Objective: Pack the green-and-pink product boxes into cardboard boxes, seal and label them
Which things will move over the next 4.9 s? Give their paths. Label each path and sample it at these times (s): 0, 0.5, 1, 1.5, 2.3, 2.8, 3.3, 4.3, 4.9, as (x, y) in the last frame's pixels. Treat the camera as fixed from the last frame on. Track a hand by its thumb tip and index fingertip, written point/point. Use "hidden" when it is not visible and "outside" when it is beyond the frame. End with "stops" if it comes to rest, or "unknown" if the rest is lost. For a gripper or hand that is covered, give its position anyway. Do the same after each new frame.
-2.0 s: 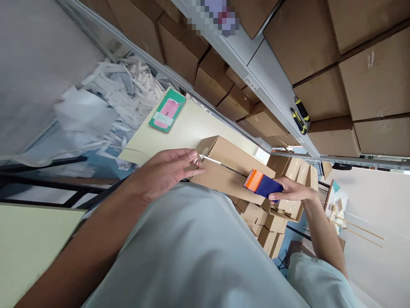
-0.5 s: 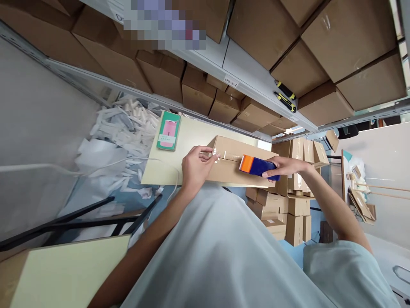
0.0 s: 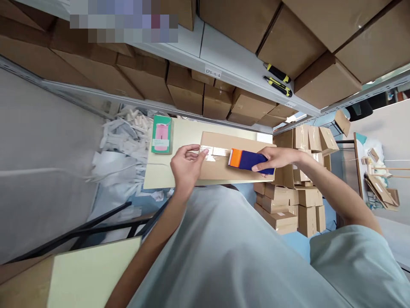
long brown cardboard box: (232, 158) (235, 157) (228, 156) (221, 156) (239, 160) stops
orange and blue tape dispenser: (250, 161) (293, 158) (306, 159) (294, 157) (289, 146) (244, 67) (227, 47) (239, 47) (239, 47)
right hand: (253, 175)/(264, 176) (302, 167)/(306, 170) (315, 164)/(319, 168) (301, 162)/(304, 166) (291, 154)/(296, 154) (250, 85)/(251, 81) (235, 60)/(236, 52) (270, 133)/(262, 122) (265, 135)/(257, 124)

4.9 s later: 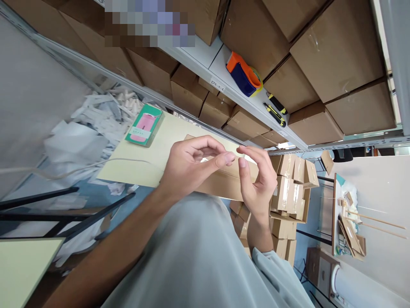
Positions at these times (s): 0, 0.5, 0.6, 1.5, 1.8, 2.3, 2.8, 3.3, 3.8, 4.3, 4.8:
left hand: (240, 153)/(223, 158) (230, 150)/(220, 153) (229, 149)/(222, 152) (237, 158)/(218, 164) (238, 159)/(229, 157) (240, 160)/(226, 164) (241, 163)/(214, 167) (233, 161)/(219, 163) (236, 162)/(223, 162) (235, 161)/(226, 162) (233, 159)/(227, 159)
right hand: (242, 163)/(236, 150) (238, 163)/(231, 151) (238, 163)/(231, 151) (240, 168)/(236, 158) (240, 169)/(236, 158) (238, 169)/(233, 159) (233, 173)/(230, 162) (235, 172)/(232, 163) (237, 174)/(234, 164) (240, 177)/(237, 169) (238, 180)/(236, 171)

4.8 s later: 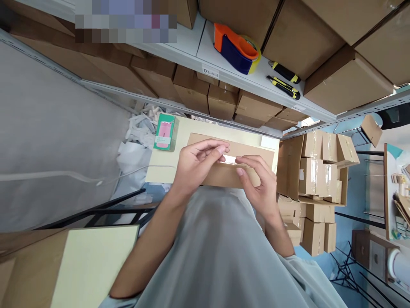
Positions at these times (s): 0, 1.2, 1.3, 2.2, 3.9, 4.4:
long brown cardboard box: (229, 164) (229, 164) (229, 164) (228, 162) (216, 158) (214, 156)
left hand: (229, 147)/(226, 148) (267, 140)/(257, 128) (266, 132)/(261, 128) (267, 155)/(262, 142) unknown
right hand: (239, 170)/(233, 162) (294, 170)/(289, 165) (288, 169)/(284, 165) (273, 167)/(272, 164) (279, 188)/(259, 174) (234, 191)/(241, 180)

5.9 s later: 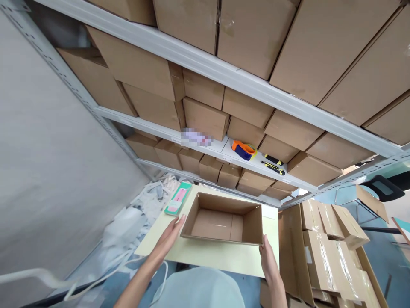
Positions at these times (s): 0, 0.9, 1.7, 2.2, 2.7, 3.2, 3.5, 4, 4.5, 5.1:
long brown cardboard box: (223, 219) (227, 229) outside hidden hidden hidden hidden hidden hidden hidden
right hand: (266, 237)/(259, 231) (266, 237)/(266, 242) outside unknown

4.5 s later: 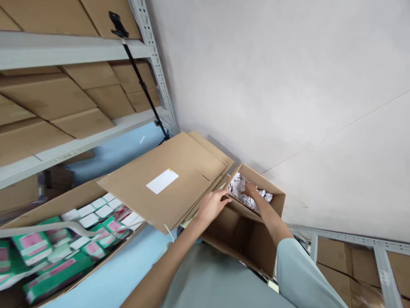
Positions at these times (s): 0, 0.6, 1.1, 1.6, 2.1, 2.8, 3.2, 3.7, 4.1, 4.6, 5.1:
long brown cardboard box: (238, 235) (239, 231) (232, 230) (235, 231) (241, 234) (239, 234) (238, 229) (238, 230) (233, 231) stops
small crumpled clear plastic wrap: hidden (256, 185) (256, 241) (236, 227) (236, 227) (236, 227) (236, 227) (236, 227) hidden hidden hidden
large clear plastic wrap: hidden hidden hidden hidden hidden (250, 190) (258, 187) (270, 193) (234, 227) (224, 221) (219, 224)

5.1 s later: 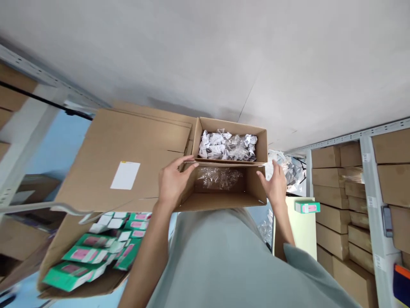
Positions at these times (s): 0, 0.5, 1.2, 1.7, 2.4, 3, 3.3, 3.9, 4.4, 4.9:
long brown cardboard box: (221, 187) (217, 186) (225, 213) (279, 273) (315, 281) (332, 285) (331, 282) stops
green-and-pink product box: (307, 207) (307, 207) (307, 207) (307, 207) (307, 207) (307, 207) (312, 206) (335, 217) (349, 299) (313, 267)
left hand: (196, 163)/(194, 158) (198, 162)/(194, 156) (222, 204)/(219, 193) (300, 261)/(302, 252) (350, 271)/(347, 261) (339, 236)/(335, 224) (314, 221)/(311, 202) (335, 229)/(331, 216) (354, 288)/(364, 293) (316, 260)/(322, 264)
right hand: (260, 170)/(269, 160) (261, 181)/(259, 178) (275, 237)/(266, 237) outside outside outside outside outside outside (319, 299)/(325, 287)

